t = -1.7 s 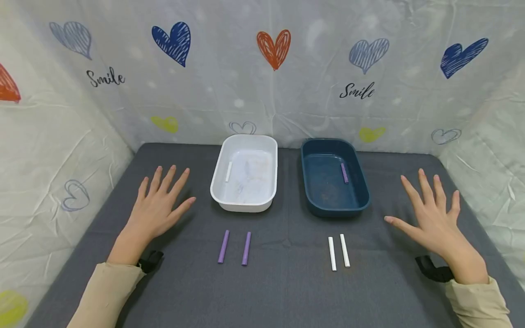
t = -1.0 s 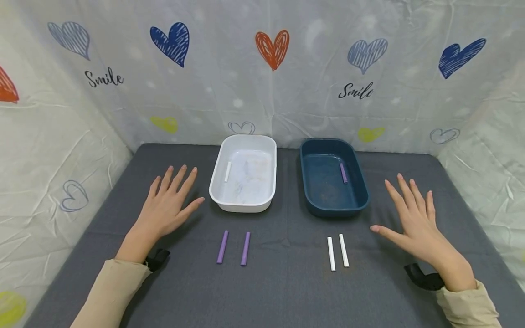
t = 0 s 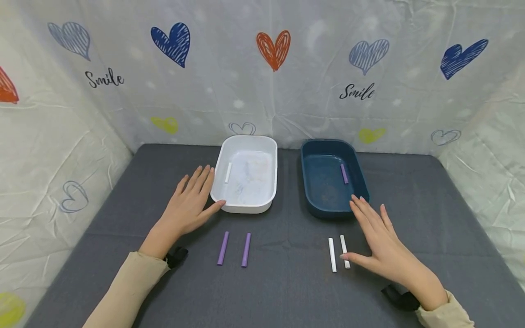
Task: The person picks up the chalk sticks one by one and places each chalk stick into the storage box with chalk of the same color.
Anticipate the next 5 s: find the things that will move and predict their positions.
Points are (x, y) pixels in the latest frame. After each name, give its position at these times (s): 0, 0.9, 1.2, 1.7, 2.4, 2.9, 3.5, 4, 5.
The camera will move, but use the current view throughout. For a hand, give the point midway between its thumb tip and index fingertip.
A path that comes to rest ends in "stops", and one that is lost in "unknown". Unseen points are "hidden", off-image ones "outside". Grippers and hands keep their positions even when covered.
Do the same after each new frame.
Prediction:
white chalk stick: (332, 255) (332, 255) (332, 255) (331, 254) (323, 244) (313, 230) (300, 207) (290, 188) (254, 164)
right hand: (328, 227) (311, 252) (310, 254) (310, 251) (302, 241) (293, 229) (281, 207) (271, 188) (238, 164)

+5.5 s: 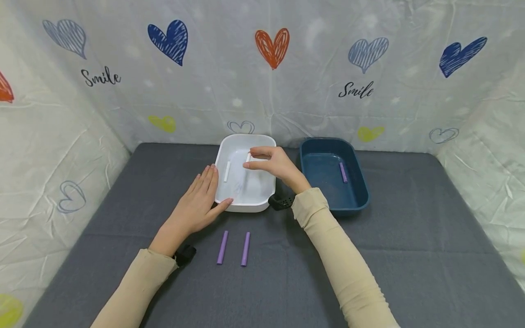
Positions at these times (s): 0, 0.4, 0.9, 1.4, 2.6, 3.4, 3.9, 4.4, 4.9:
white chalk stick: (248, 158) (247, 152) (247, 149) (245, 159) (247, 171) stops
right hand: (233, 158) (232, 151) (232, 148) (229, 158) (230, 172) (227, 166) (229, 151) (238, 142) (253, 140)

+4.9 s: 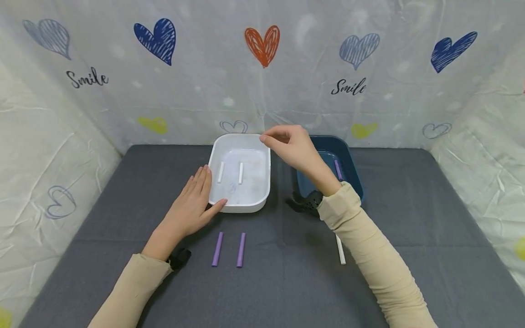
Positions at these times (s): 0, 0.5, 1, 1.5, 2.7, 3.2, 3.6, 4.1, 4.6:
right hand: (245, 140) (270, 153) (299, 168) (318, 186) (320, 225) (318, 239) stops

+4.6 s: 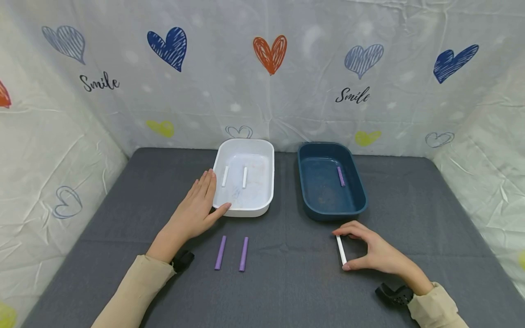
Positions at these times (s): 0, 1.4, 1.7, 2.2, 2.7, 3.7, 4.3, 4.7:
white chalk stick: (341, 251) (327, 241) (321, 236) (309, 226) (297, 214) (271, 189) (266, 181) (263, 175)
right hand: (319, 244) (307, 236) (301, 233) (290, 223) (279, 212) (254, 187) (248, 179) (245, 173)

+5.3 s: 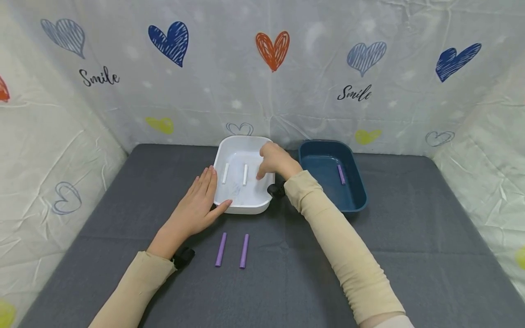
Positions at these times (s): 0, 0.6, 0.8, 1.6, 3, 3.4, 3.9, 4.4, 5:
right hand: (244, 166) (248, 173) (248, 174) (248, 177) (238, 169) (239, 164) (245, 166) (264, 172) (304, 177)

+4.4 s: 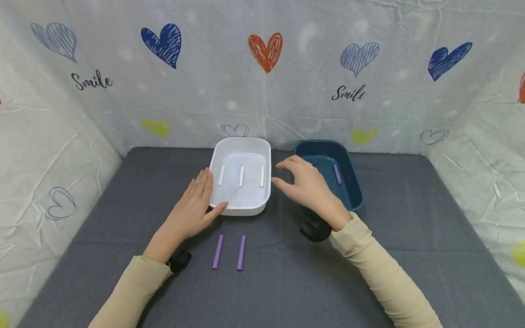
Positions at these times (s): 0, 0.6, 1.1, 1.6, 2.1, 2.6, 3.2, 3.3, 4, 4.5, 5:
right hand: (259, 173) (299, 178) (335, 190) (331, 195) (330, 198) stops

